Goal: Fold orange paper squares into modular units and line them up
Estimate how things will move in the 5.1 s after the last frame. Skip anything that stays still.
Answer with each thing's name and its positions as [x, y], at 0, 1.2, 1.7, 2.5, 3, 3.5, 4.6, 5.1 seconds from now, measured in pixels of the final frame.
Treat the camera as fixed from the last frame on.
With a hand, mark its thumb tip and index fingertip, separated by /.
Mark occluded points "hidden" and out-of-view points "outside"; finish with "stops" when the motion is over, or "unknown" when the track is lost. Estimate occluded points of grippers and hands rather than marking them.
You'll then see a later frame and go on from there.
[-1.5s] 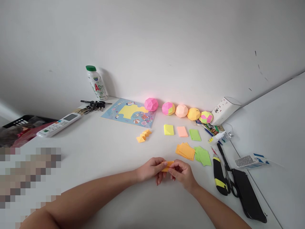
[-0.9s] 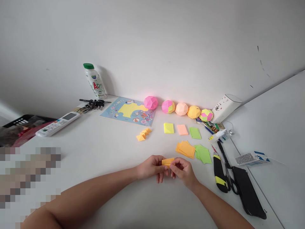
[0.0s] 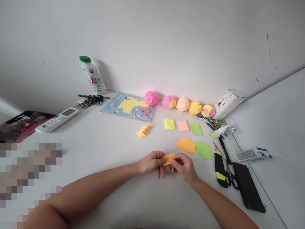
left hand: [170, 160]/[171, 166] [172, 164]/[170, 166] [172, 168]/[170, 166] [172, 164]/[169, 167] [171, 167]/[169, 169] [168, 170]/[167, 170] [169, 166]/[166, 168] [168, 156]/[167, 156]
right hand: [172, 160]/[173, 162] [172, 161]/[170, 158] [172, 160]/[171, 157] [172, 160]/[171, 157] [172, 162]/[170, 159] [171, 170]/[170, 153] [172, 161]/[172, 154] [176, 158]/[175, 151]

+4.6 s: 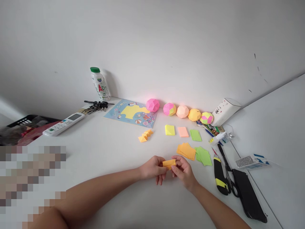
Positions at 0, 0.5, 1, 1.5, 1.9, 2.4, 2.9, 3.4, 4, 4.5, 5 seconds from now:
left hand: [169, 171]/[166, 172] [168, 161]/[167, 161] [170, 162]/[169, 169] [170, 165]/[169, 172] [170, 162]/[166, 170] [169, 161]/[166, 170] [169, 161]/[173, 162] [170, 166]/[169, 166] [170, 166]/[165, 167] [169, 161]/[166, 165] [171, 170]/[168, 170]
right hand: [172, 166]/[172, 159] [176, 163]/[175, 157] [171, 168]/[170, 169] [170, 168]/[169, 170] [172, 167]/[166, 165] [173, 166]/[169, 164] [172, 165]/[170, 161] [172, 166]/[171, 162] [172, 165]/[171, 165] [172, 166]/[170, 167] [171, 167]/[174, 171]

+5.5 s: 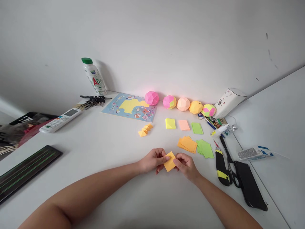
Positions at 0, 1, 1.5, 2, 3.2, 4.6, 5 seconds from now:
left hand: [170, 157]/[165, 160] [169, 161]/[174, 153] [170, 163]/[174, 154] [171, 163]/[176, 160] [171, 161]/[172, 168] [170, 158]/[167, 161] [171, 156]/[166, 160]
right hand: [175, 160]/[177, 165] [174, 162]/[175, 165] [174, 160]/[176, 165] [175, 160]/[175, 156] [175, 157]/[174, 159] [174, 160]/[169, 160] [174, 160]/[170, 160]

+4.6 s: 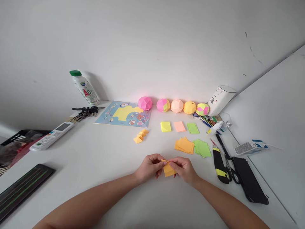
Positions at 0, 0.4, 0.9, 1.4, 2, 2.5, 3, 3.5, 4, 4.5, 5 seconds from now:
left hand: [166, 162]/[164, 165] [167, 160]/[163, 164] [163, 156]/[161, 158] [164, 162]/[160, 164] [167, 164]/[163, 166] [164, 157]/[164, 160] [166, 160]/[166, 155] [166, 164]/[169, 159] [167, 164]/[171, 159] [167, 165]/[172, 164] [167, 165]/[171, 166]
right hand: [170, 164]/[166, 163] [170, 164]/[167, 164] [171, 162]/[168, 163] [170, 164]/[167, 167] [170, 166]/[171, 168] [172, 162]/[168, 161] [172, 161]/[169, 161] [171, 163]/[169, 159] [171, 163]/[170, 159] [171, 165]/[171, 162] [172, 163]/[172, 164]

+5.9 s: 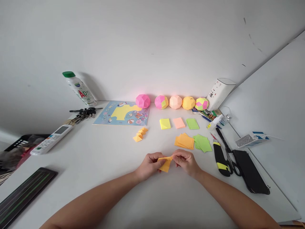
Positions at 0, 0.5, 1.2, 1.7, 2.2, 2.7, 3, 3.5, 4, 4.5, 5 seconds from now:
left hand: [166, 159]/[168, 163] [168, 162]/[169, 165] [166, 159]/[168, 164] [162, 155]/[167, 162] [167, 161]/[165, 165] [168, 163]/[164, 166] [163, 157]/[160, 161] [162, 155]/[158, 159] [166, 156]/[165, 154] [165, 154]/[170, 157] [166, 156]/[168, 158]
right hand: [174, 157]/[173, 161] [171, 163]/[167, 160] [171, 161]/[167, 160] [171, 161]/[167, 160] [170, 163]/[167, 163] [170, 165]/[170, 167] [178, 154]/[179, 157] [175, 159]/[176, 163] [175, 156]/[172, 155] stops

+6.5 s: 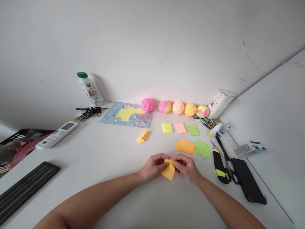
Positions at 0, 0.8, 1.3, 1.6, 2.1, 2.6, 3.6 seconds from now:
left hand: [169, 163]/[171, 160] [169, 164]/[171, 160] [169, 164]/[171, 160] [169, 163]/[170, 159] [169, 162]/[170, 160] [169, 163]/[170, 165] [169, 163]/[169, 168]

